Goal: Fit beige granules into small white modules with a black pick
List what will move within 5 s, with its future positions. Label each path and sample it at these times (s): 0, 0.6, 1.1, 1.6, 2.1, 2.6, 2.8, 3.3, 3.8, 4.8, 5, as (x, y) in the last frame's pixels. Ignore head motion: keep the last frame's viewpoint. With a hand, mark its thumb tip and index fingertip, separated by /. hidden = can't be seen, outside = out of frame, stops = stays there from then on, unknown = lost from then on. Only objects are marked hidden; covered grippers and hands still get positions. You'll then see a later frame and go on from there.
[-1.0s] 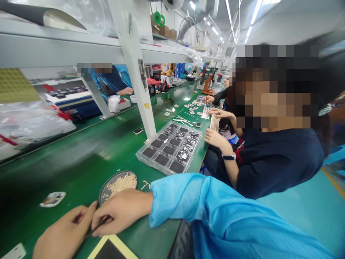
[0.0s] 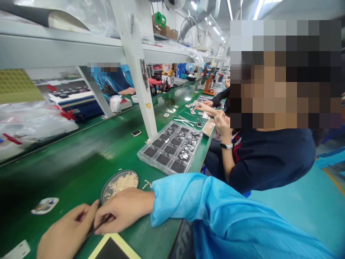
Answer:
black pick: (101, 224) (102, 226) (103, 231) (104, 202) (100, 206) (104, 200) (101, 209) (101, 209) (98, 228) (90, 240) (93, 227)
small white module: (45, 206) (45, 206) (45, 206) (54, 207) (76, 232) (87, 215) (80, 224) (79, 228) (87, 233) outside outside
left hand: (98, 205)/(91, 229) (99, 203)/(89, 224) (85, 204)/(83, 208) (52, 208)/(34, 204) (80, 240)/(52, 230) (89, 223)/(79, 212) (53, 238)/(71, 221) (58, 244)/(72, 227) (68, 247)/(74, 235) outside outside
right hand: (94, 234)/(97, 228) (98, 235)/(100, 230) (99, 241)/(99, 242) (92, 211)/(100, 216) (92, 209)/(99, 208) (91, 213)/(103, 212) (88, 223)/(98, 215) (87, 228)/(99, 216) (83, 253)/(94, 238) outside/(88, 249) (78, 250)/(93, 234)

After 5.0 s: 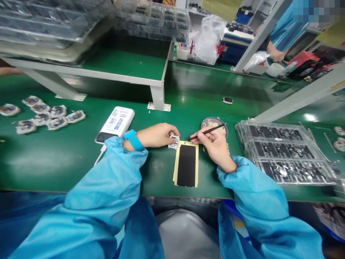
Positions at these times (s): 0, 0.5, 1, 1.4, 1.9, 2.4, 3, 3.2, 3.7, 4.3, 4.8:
black pick: (206, 132) (218, 133) (212, 136) (210, 135) (211, 133) (214, 130) (214, 131) (213, 132) (231, 135) (288, 163) (290, 164)
small white module: (174, 142) (186, 140) (187, 140) (186, 140) (187, 138) (187, 136) (186, 135) (188, 136) (188, 132) (193, 143) (194, 148)
left hand: (177, 140)/(179, 138) (192, 139)/(192, 139) (190, 138)/(193, 136) (190, 138)/(192, 135) (188, 141)/(193, 134) (189, 139)/(193, 132) (189, 138)/(192, 131) (191, 138)/(192, 132) (194, 137)/(191, 126) (199, 143)/(194, 138) (202, 147)/(198, 143)
right hand: (199, 134)/(199, 134) (207, 134)/(208, 133) (200, 138)/(198, 136) (199, 138)/(198, 136) (198, 138)/(199, 135) (204, 134)/(205, 132) (201, 135)/(202, 134) (204, 137)/(204, 135) (227, 136)/(219, 147) (278, 168)/(279, 166) (283, 169)/(287, 161)

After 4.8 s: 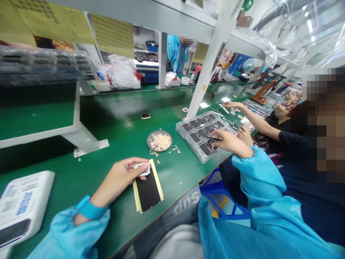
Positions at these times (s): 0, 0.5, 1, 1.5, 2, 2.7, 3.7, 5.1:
black pick: (213, 139) (154, 151) (156, 147) (155, 147) (153, 153) (154, 148) (158, 148) (151, 149)
small white module: (143, 170) (147, 178) (134, 169) (132, 161) (137, 159) (139, 155) stops
small black and silver screen panel: hidden (146, 155) (142, 155) (140, 157) (139, 156) (139, 154) (142, 157) hidden
left hand: (150, 164)/(149, 162) (151, 162)/(153, 165) (136, 152)/(138, 156) (135, 153)/(136, 152) (130, 152)/(138, 151) (142, 159)/(139, 147) (136, 158)/(143, 147) (142, 160)/(141, 152)
right hand: (212, 144)/(212, 138) (148, 157)/(142, 154) (145, 153)/(148, 157) (145, 154)/(151, 159) (141, 158)/(145, 162) (143, 154)/(151, 157) (147, 155)/(147, 150) (140, 158)/(142, 156)

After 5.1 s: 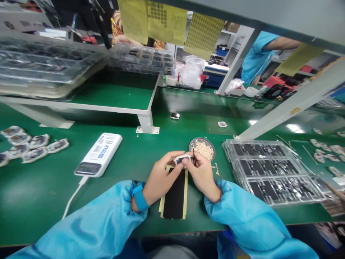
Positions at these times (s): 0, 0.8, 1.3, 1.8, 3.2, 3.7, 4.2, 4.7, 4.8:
black pick: (194, 157) (193, 159) (192, 158) (196, 162) (204, 149) (207, 152) (195, 158) (188, 158) (188, 158)
small white module: (183, 158) (180, 161) (180, 159) (179, 161) (179, 135) (176, 115) stops
small white module: (175, 115) (175, 115) (175, 115) (175, 115) (175, 115) (177, 117) (173, 156) (167, 166) (166, 167)
left hand: (182, 163)/(183, 154) (183, 163)/(183, 156) (184, 162)/(183, 157) (180, 163)/(184, 156) (180, 133)/(180, 133) (174, 117)/(174, 118) (173, 147)/(170, 146) (172, 162)/(172, 160) (171, 163)/(171, 161)
right hand: (182, 161)/(183, 158) (180, 162)/(184, 163) (180, 159)/(183, 161) (185, 163)/(185, 161) (199, 148)/(198, 154) (203, 146)/(200, 158) (186, 165)/(187, 163) (180, 164)/(181, 160) (179, 164)/(180, 160)

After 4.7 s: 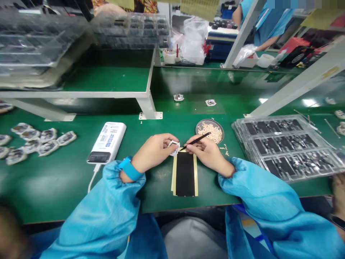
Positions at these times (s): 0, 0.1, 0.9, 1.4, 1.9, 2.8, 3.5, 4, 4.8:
black pick: (196, 141) (195, 141) (204, 144) (201, 147) (209, 146) (211, 149) (210, 154) (209, 153) (273, 128)
small white module: (174, 147) (173, 149) (172, 149) (169, 148) (170, 145) (168, 146) (174, 153) (173, 155) (220, 156)
left hand: (179, 145)/(178, 143) (178, 147)/(178, 145) (181, 144)/(180, 141) (181, 143)/(180, 140) (182, 143)/(182, 137) (183, 142)/(183, 135) (186, 150)/(189, 142) (188, 151)/(190, 144) (194, 151)/(185, 143)
right hand: (187, 147)/(188, 143) (187, 147)/(187, 143) (194, 147)/(194, 144) (193, 149)/(190, 146) (196, 148)/(196, 144) (198, 155)/(198, 151) (197, 156)/(194, 154) (196, 154)/(192, 153) (259, 125)/(242, 121)

